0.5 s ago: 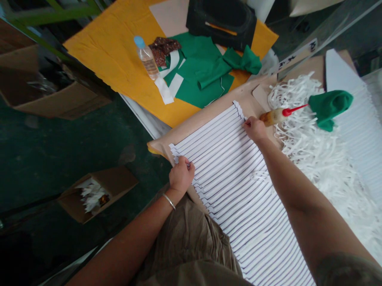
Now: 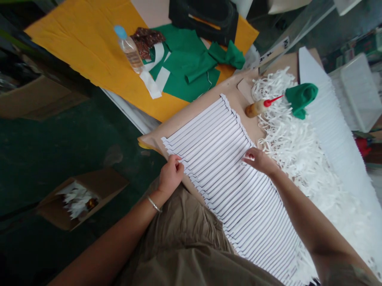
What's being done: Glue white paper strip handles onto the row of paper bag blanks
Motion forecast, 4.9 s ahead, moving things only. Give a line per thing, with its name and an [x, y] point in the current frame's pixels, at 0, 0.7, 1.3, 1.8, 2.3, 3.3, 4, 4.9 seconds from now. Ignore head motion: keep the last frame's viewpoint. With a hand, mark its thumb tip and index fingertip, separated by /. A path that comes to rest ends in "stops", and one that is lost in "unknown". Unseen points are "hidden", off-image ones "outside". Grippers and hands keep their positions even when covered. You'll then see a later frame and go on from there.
white paper strip: [245, 161] [226, 168] [208, 156] [208, 138] [207, 133] [206, 134] hidden hidden
white paper strip: hidden hidden [220, 167] [220, 167] [220, 167] [220, 167] [220, 163] [205, 157]
left hand: [181, 164]/[181, 160] [224, 172]/[228, 173] [186, 167]/[185, 171] [180, 157]/[181, 160] [180, 154]/[180, 159] [179, 154]/[180, 157] [185, 162]/[187, 159] [182, 161]/[181, 165]
right hand: [242, 159]/[246, 158] [226, 175]/[227, 177] [228, 149]/[231, 151] [232, 125]/[232, 126] [231, 115]/[232, 116] [228, 114]/[230, 115] [218, 164]/[218, 166] [226, 153]/[226, 155]

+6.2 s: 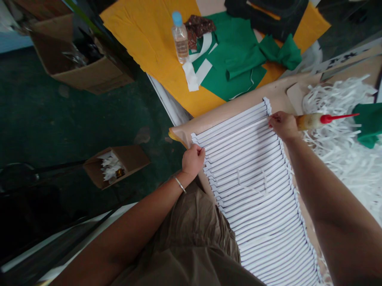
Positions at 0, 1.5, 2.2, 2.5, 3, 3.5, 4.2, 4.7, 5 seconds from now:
white paper strip: [253, 188] [244, 187] [221, 166] [230, 140] [231, 127] [236, 121] [236, 121] hidden hidden
left hand: [203, 149]/[202, 153] [205, 159]/[207, 156] [200, 155]/[200, 161] [201, 149]/[202, 152] [202, 145]/[201, 149] [202, 144]/[201, 148] [201, 144]/[200, 148] [194, 148]/[191, 145] [198, 153]/[198, 151]
right hand: [269, 119]/[269, 120] [238, 179]/[241, 180] [256, 153]/[255, 155] [266, 131]/[266, 133] [267, 118]/[269, 119] [267, 113]/[267, 114] [265, 113]/[266, 114] [272, 133]/[272, 134] [303, 145]/[301, 145]

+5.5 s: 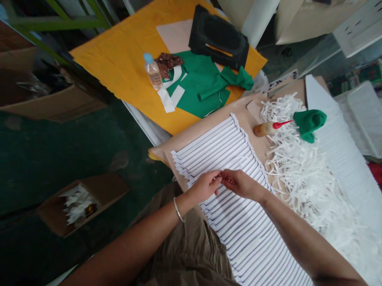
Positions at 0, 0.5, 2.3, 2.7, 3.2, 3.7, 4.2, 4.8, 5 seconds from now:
white paper strip: [221, 174] [213, 161] [209, 139] [208, 137] [208, 137] hidden hidden hidden hidden
white paper strip: hidden hidden [214, 150] [214, 150] [214, 150] [209, 156] [207, 165] [207, 142] [207, 137]
left hand: [220, 179]/[224, 181] [192, 172]/[190, 178] [181, 157]/[180, 162] [181, 157]/[180, 161] [178, 158]/[178, 159] [206, 158]/[209, 162] [205, 166]/[204, 172] [178, 157]/[178, 161] [178, 155]/[179, 159]
right hand: [224, 181]/[224, 183] [232, 154]/[238, 158] [231, 121]/[234, 123] [233, 122]/[234, 123] [233, 122]/[234, 122] [212, 161]/[209, 161] [208, 162]/[211, 165] [230, 127]/[234, 128] [230, 123]/[234, 124]

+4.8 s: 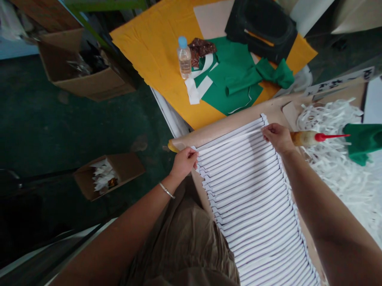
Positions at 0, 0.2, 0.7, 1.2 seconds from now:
white paper strip: [230, 142] [230, 137] stops
right hand: [260, 131]/[264, 132] [260, 125]/[264, 127] [261, 121]/[262, 123] [260, 121]/[261, 122]

